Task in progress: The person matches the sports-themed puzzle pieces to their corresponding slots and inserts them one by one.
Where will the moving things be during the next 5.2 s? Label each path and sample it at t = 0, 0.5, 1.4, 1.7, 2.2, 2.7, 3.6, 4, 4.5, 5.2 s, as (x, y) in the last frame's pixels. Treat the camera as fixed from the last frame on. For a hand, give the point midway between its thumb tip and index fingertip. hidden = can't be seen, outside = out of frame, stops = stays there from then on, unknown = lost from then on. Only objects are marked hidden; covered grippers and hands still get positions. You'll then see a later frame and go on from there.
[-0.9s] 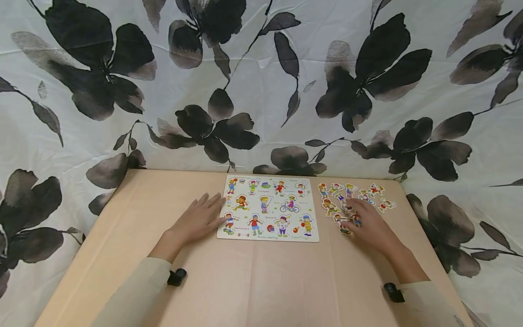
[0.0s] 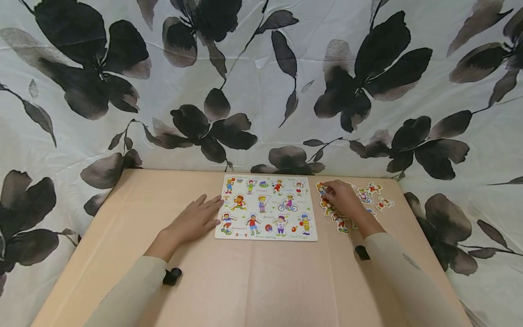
orange-shirted child puzzle piece: (321, 189) (320, 188) (285, 179) (265, 179) (240, 184) (229, 186) stops
right hand: (322, 190) (319, 189) (283, 179) (263, 178) (236, 184) (227, 185) (239, 179) (263, 177) (295, 182) (330, 188)

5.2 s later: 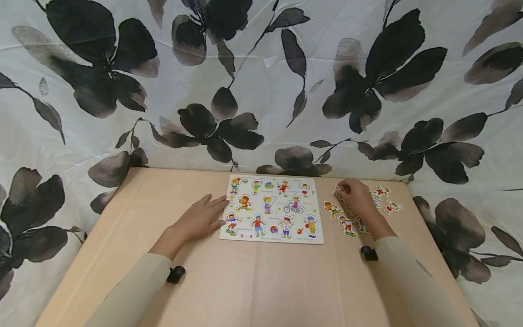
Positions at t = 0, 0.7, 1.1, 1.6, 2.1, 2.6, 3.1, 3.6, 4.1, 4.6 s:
green-shirted child puzzle piece: (339, 191) (334, 189) (308, 186) (279, 186) (258, 187) stops
right hand: (337, 190) (335, 188) (309, 185) (276, 184) (256, 185) (252, 187) (264, 184) (305, 183) (350, 185) (381, 188)

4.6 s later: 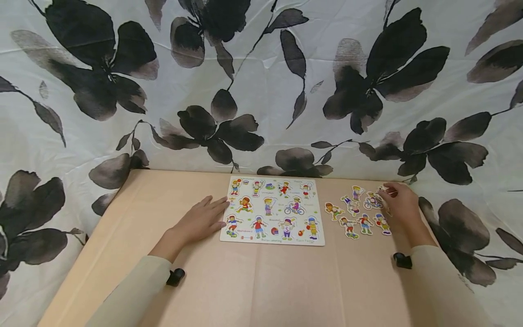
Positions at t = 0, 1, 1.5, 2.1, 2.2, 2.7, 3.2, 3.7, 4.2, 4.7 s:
red-shirted footballer puzzle piece: (384, 191) (383, 192) (371, 190) (334, 191) (328, 189) (298, 191) (285, 190) stops
right hand: (382, 189) (388, 191) (376, 188) (337, 187) (331, 187) (299, 187) (284, 188) (282, 188) (286, 187) (316, 184)

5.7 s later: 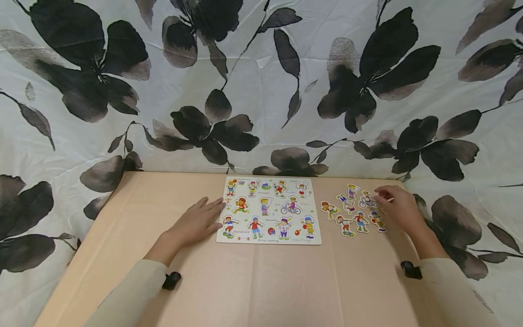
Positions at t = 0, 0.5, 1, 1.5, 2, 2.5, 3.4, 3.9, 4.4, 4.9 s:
white-shirted child puzzle piece: (389, 205) (389, 205) (389, 206) (382, 199) (354, 195) (319, 192) (302, 191) stops
right hand: (376, 196) (390, 206) (390, 207) (385, 199) (357, 192) (320, 190) (300, 191) (308, 186) (328, 190) (329, 208)

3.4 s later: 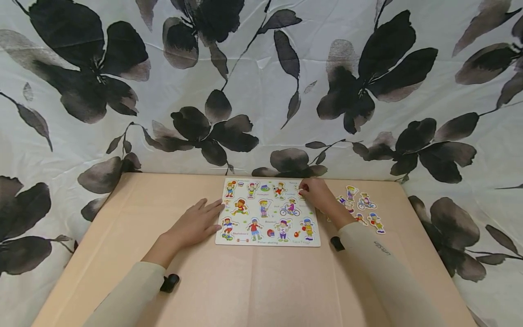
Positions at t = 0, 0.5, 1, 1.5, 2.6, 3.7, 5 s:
yellow-shirted runner puzzle piece: (328, 210) (328, 210) (328, 210) (327, 210) (302, 202) (243, 206) (241, 207)
right hand: (299, 191) (307, 186) (327, 190) (328, 209) (303, 205) (246, 206) (256, 200)

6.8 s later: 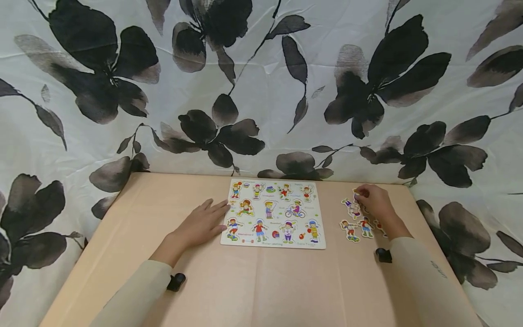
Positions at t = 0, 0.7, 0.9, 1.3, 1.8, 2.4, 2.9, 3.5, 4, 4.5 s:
blond child in purple puzzle piece: (357, 195) (350, 193) (339, 194) (312, 200) (285, 205) (269, 209) stops
right hand: (357, 195) (351, 192) (339, 194) (309, 199) (282, 204) (266, 210) (264, 209) (265, 209) (264, 210) (293, 202)

